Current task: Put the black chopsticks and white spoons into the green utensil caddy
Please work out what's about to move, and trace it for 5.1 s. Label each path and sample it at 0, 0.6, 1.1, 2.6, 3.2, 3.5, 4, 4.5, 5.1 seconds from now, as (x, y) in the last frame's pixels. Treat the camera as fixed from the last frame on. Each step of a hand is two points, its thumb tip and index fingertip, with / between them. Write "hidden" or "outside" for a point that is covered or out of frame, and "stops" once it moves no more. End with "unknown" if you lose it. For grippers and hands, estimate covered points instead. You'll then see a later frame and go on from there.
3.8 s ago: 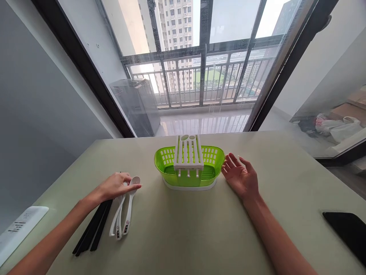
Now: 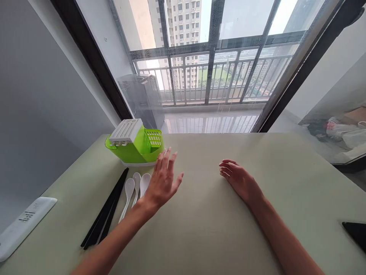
left hand: (183, 174)/(180, 154) (220, 214)/(216, 189) (217, 212)/(215, 188) stops
right hand: (231, 164)/(225, 162) (203, 206)/(210, 210) (203, 204)/(210, 208) (204, 203)/(207, 206) stops

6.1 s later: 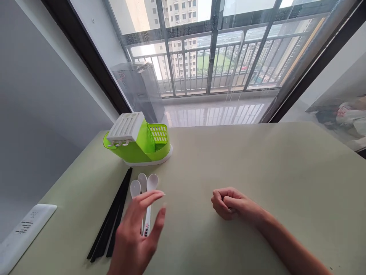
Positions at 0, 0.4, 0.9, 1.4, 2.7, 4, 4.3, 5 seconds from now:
bunch of black chopsticks: (113, 215) (113, 215) (114, 216) (114, 215) (114, 214) hidden hidden (194, 216)
left hand: (162, 212)/(162, 196) (117, 217)/(101, 204) (118, 212)/(104, 198) (118, 212)/(105, 199) (115, 213)/(112, 209) unknown
right hand: (220, 208)/(229, 210) (219, 209)/(229, 212) (220, 209)/(228, 213) (221, 210)/(228, 213) (220, 210)/(227, 211) (220, 210)/(227, 212) (219, 210)/(223, 212) (213, 208)/(207, 213)

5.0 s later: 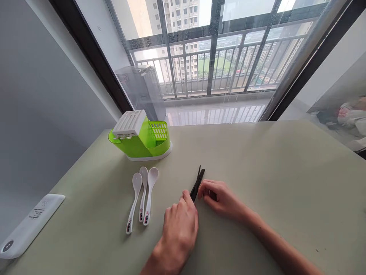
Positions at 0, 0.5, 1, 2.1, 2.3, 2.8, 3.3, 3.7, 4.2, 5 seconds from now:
bunch of white spoons: (142, 197) (142, 197) (142, 197) (143, 191) (147, 190) (162, 183) (222, 187) (224, 190) (223, 187) (224, 208)
bunch of black chopsticks: (190, 205) (193, 203) (194, 208) (189, 215) stops
left hand: (188, 207)/(189, 202) (190, 206)/(191, 204) (193, 207)/(189, 205) (147, 196)/(138, 198) (147, 195)/(143, 197) (160, 191)/(160, 185) (217, 203)/(217, 185) (216, 209)/(219, 187) (222, 209)/(222, 198) (142, 139)/(126, 119)
right hand: (208, 198)/(202, 201) (208, 197)/(202, 201) (208, 198)/(202, 201) (208, 198)/(204, 201) (209, 198)/(204, 201) (206, 192)/(202, 192) (224, 164)/(216, 164) (216, 169)/(213, 174) (215, 175)/(210, 173) (216, 176)/(212, 174)

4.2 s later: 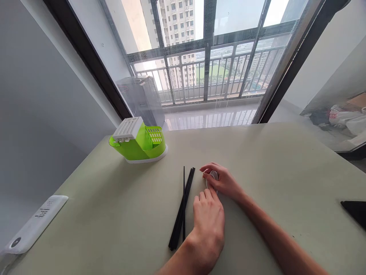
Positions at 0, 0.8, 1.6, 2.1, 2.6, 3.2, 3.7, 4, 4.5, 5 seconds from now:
green utensil caddy: (137, 141) (137, 141) (171, 139) (207, 141) (210, 143) stops
bunch of white spoons: (212, 184) (212, 202) stops
left hand: (211, 205)/(212, 195) (138, 142)/(125, 126) (179, 137)/(173, 126) (217, 141)/(213, 128) (209, 144)/(212, 131) (180, 176)/(175, 186) (187, 194)/(177, 195) (187, 195)/(178, 195) (187, 195)/(178, 199) (186, 195)/(177, 203)
right hand: (204, 173)/(200, 172) (204, 174)/(202, 173) (218, 164)/(217, 162) (232, 161)/(236, 154) (231, 163)/(233, 153) (232, 162)/(225, 154) (232, 163)/(226, 157) (242, 178)/(241, 167) (263, 236)/(259, 226) (257, 235)/(253, 226)

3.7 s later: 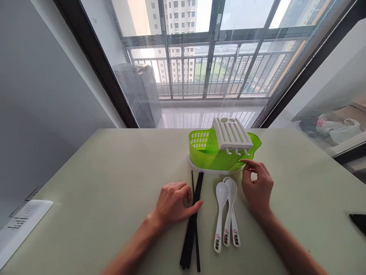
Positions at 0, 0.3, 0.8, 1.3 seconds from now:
left hand: (199, 202)/(187, 202) (199, 203)/(188, 203) (199, 203)/(189, 207) (199, 204)/(189, 212)
right hand: (248, 170)/(242, 162) (263, 188)/(262, 176) (285, 251)/(277, 239) (278, 250)/(271, 238)

